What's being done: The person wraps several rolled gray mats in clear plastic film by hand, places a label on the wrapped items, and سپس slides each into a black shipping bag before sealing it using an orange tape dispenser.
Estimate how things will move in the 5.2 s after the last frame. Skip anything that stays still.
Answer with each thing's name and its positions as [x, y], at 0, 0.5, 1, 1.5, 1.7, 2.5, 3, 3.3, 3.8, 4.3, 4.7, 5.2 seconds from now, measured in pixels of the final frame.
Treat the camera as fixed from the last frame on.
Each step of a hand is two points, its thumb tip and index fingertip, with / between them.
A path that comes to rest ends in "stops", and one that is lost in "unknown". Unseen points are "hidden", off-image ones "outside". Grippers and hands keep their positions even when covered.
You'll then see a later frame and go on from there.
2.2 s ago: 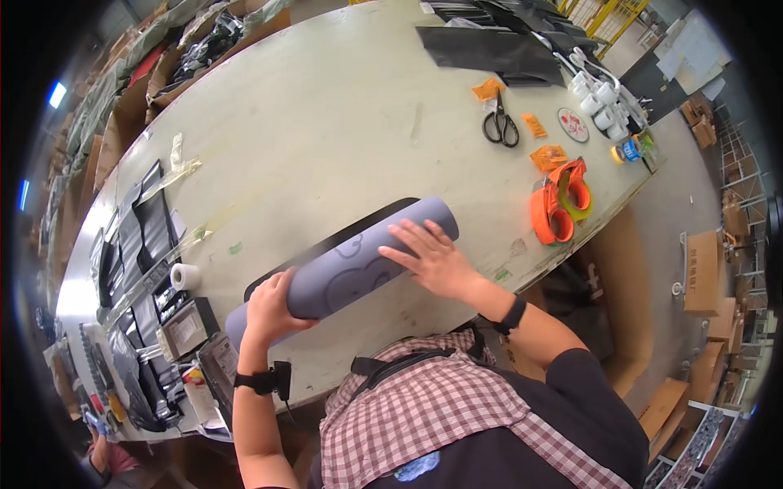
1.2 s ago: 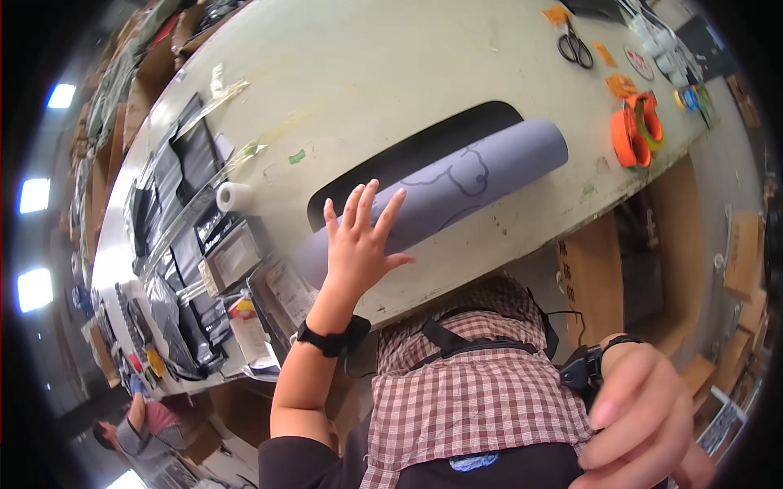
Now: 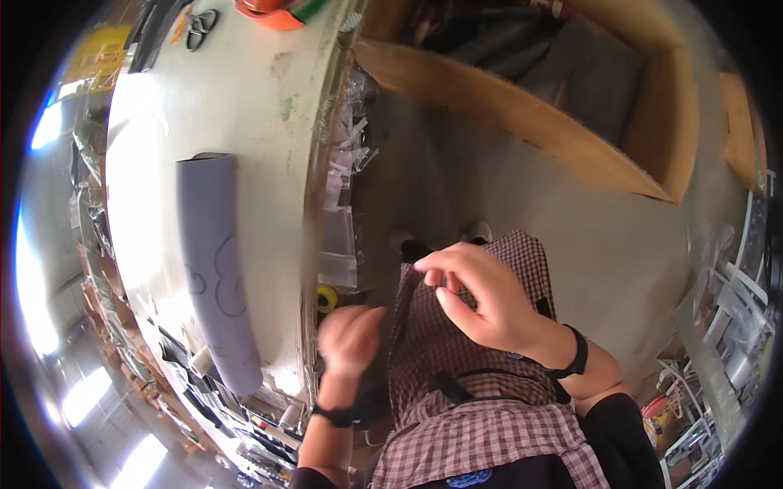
clear plastic film sheet: hidden [296, 246] [293, 245] [332, 245] [296, 245] [305, 245] [310, 244] [313, 249] [309, 238] [325, 229] [410, 189] [494, 212]
left hand: [368, 313]/[366, 303] [344, 237]/[340, 238] [321, 238]/[320, 240] [325, 250]/[318, 252] [328, 244]/[311, 241] [316, 233]/[325, 241] [313, 261]/[316, 257] [295, 283]/[298, 283] [347, 268]/[340, 271] [317, 267]/[312, 278] [347, 265]/[347, 267] [478, 272]/[464, 249]
right hand: [446, 300]/[432, 292] [490, 298]/[485, 292] [544, 294]/[543, 292] [537, 293]/[534, 292] [532, 293]/[530, 293] [388, 219]/[383, 221] [330, 243]/[324, 238] [319, 248]/[324, 246] [322, 259]/[322, 259] [327, 236]/[319, 239] [446, 202]/[427, 206] [547, 285]/[528, 259]

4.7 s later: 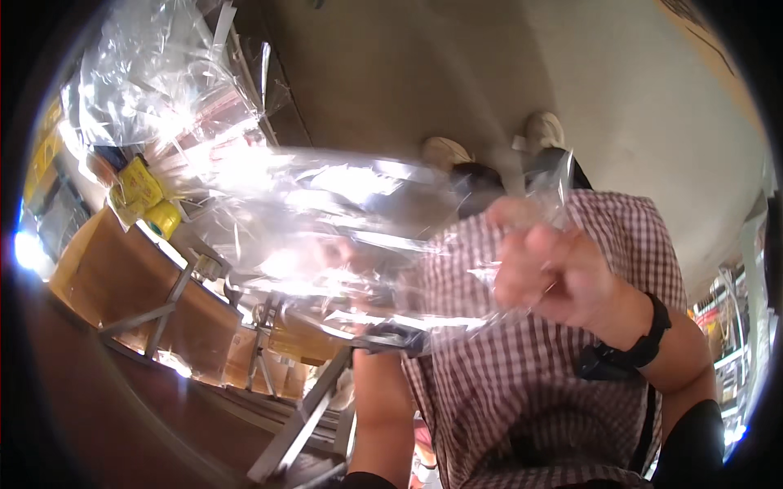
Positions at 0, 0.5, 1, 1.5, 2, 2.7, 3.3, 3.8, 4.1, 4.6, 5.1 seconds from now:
clear plastic film sheet: [379, 238] hidden hidden outside [119, 403] [130, 377] [129, 379] [116, 394] [111, 462] outside [112, 419]
left hand: [347, 251]/[351, 241] outside unknown

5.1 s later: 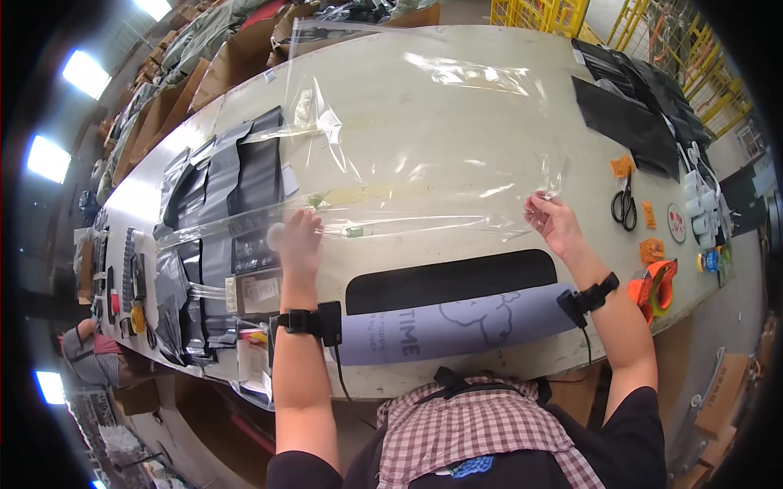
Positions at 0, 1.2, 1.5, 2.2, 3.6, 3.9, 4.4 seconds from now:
clear plastic film sheet: [422, 141] [431, 122] [424, 112] [440, 194] [441, 221] stops
left hand: [309, 216]/[303, 208] [299, 189]/[302, 185] [310, 205]/[317, 202] [314, 262]/[329, 240] [326, 282]/[333, 246] [339, 283]/[343, 271] [355, 299]/[358, 275]
right hand: [537, 196]/[535, 189] [523, 89]/[519, 85] [522, 137]/[519, 137] [550, 226]/[528, 224] [558, 260]/[544, 255] [566, 257]/[549, 251] [446, 237]/[454, 254]

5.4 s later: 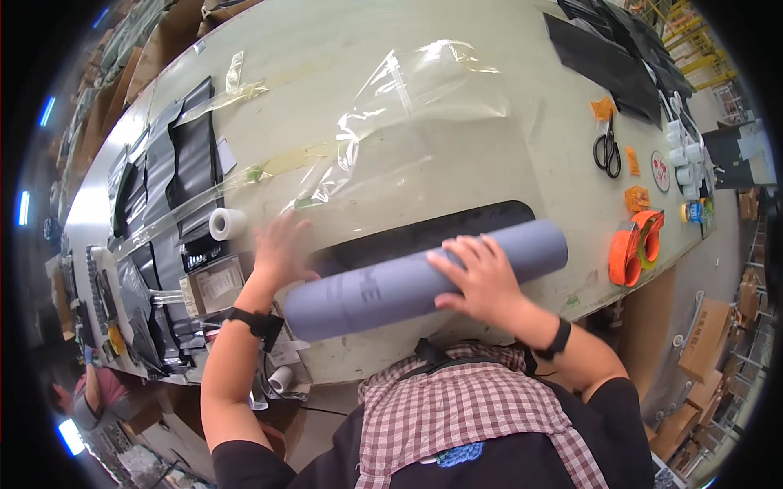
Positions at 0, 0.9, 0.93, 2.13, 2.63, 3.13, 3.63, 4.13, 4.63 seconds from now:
rolled gray-purple mat: [428, 282] [406, 190] [406, 185] [475, 300] [472, 297] [454, 232] [437, 175] [458, 262] [482, 271]
clear plastic film sheet: [410, 153] [390, 114] [391, 106] [446, 212] [441, 213] [441, 202] [437, 167] [472, 250] [519, 251]
left hand: [309, 273]/[305, 218] [251, 200]/[263, 176] [248, 198]/[256, 176] [336, 219]/[315, 206] [331, 230]/[328, 223] [280, 223]/[274, 213] [404, 205]/[427, 145] [442, 270]/[453, 236] [538, 217]/[530, 212]
right hand: [437, 297]/[436, 254] [390, 173]/[397, 150] [396, 166]/[398, 140] [489, 295]/[465, 285] [485, 297]/[463, 281] [467, 222]/[446, 177] [517, 184]/[507, 130] [513, 274]/[510, 252] [491, 288]/[490, 259]

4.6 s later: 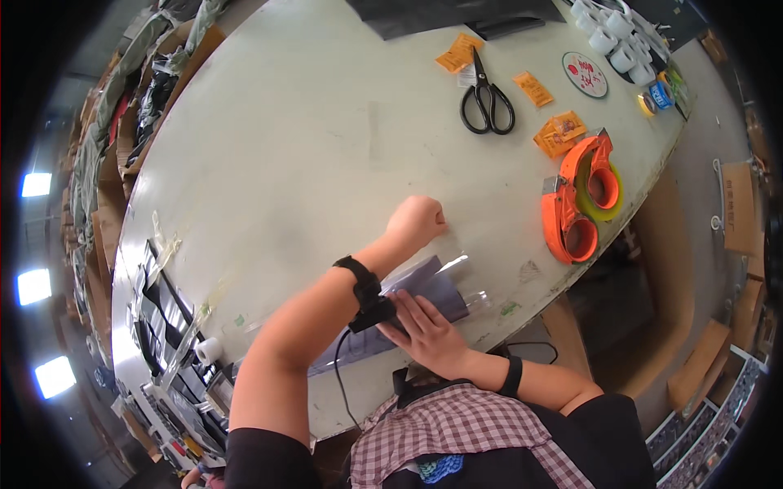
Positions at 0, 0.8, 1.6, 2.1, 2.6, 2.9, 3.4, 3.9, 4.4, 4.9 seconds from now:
rolled gray-purple mat: [382, 323] [381, 315] [318, 286] [311, 235] [311, 276] stops
clear plastic film sheet: [404, 293] [402, 286] [312, 285] [311, 236] [311, 276] stops
black shipping bag: hidden hidden hidden hidden hidden [217, 414] [216, 413] [215, 455] [235, 487] [266, 287]
left hand: [440, 226]/[430, 225] [437, 228]/[429, 222] outside [492, 414]/[499, 413] [285, 461]/[282, 459] [231, 432]/[223, 425] [229, 426]/[224, 424] [220, 472]/[216, 472] outside [351, 353]/[343, 334]
right hand: [398, 335]/[378, 313] [392, 332]/[374, 311] [353, 263]/[329, 210] [367, 263]/[320, 211] [280, 396]/[273, 361] outside outside [249, 448]/[263, 447] [197, 436]/[175, 421] [333, 253]/[320, 184]

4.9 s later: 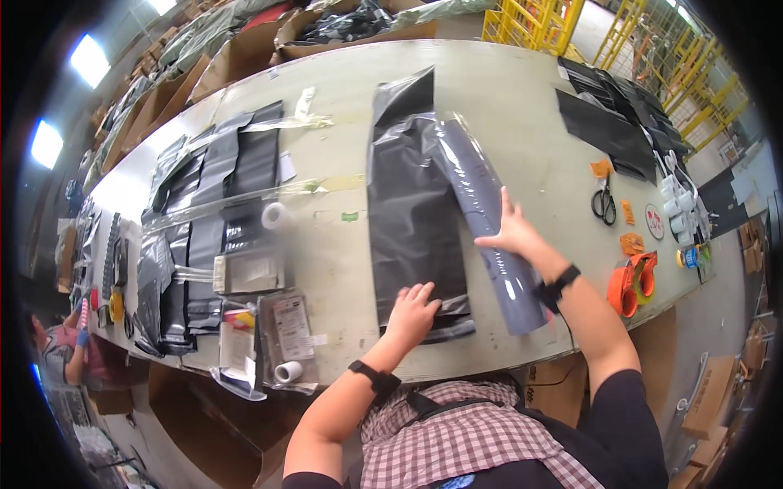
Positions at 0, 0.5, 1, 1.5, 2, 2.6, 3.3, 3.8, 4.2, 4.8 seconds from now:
rolled gray-purple mat: [492, 222] [542, 305] [505, 363] [495, 316] [426, 293] [445, 308] hidden hidden hidden hidden
clear plastic film sheet: [492, 222] [542, 305] [505, 363] [495, 316] [426, 293] [445, 308] hidden hidden hidden hidden
black shipping bag: [414, 208] [404, 189] [475, 182] [519, 175] [420, 142] [429, 166] [456, 226] [449, 221] [457, 224] [457, 224]
left hand: [430, 315]/[444, 292] [427, 276]/[437, 265] [462, 254]/[465, 249] [435, 200]/[422, 197] [385, 228]/[373, 213] [407, 283]/[400, 289] [439, 366]/[424, 378] [418, 332]/[408, 342] [264, 272]/[260, 258] [258, 264]/[260, 259]
right hand: [484, 226]/[513, 178] [573, 357]/[549, 321] [529, 404]/[518, 370] [512, 334]/[486, 336] [452, 313]/[464, 295] [469, 269]/[470, 267] [503, 342]/[511, 344] [466, 366]/[464, 363] [482, 374]/[480, 372] [478, 385]/[476, 383]

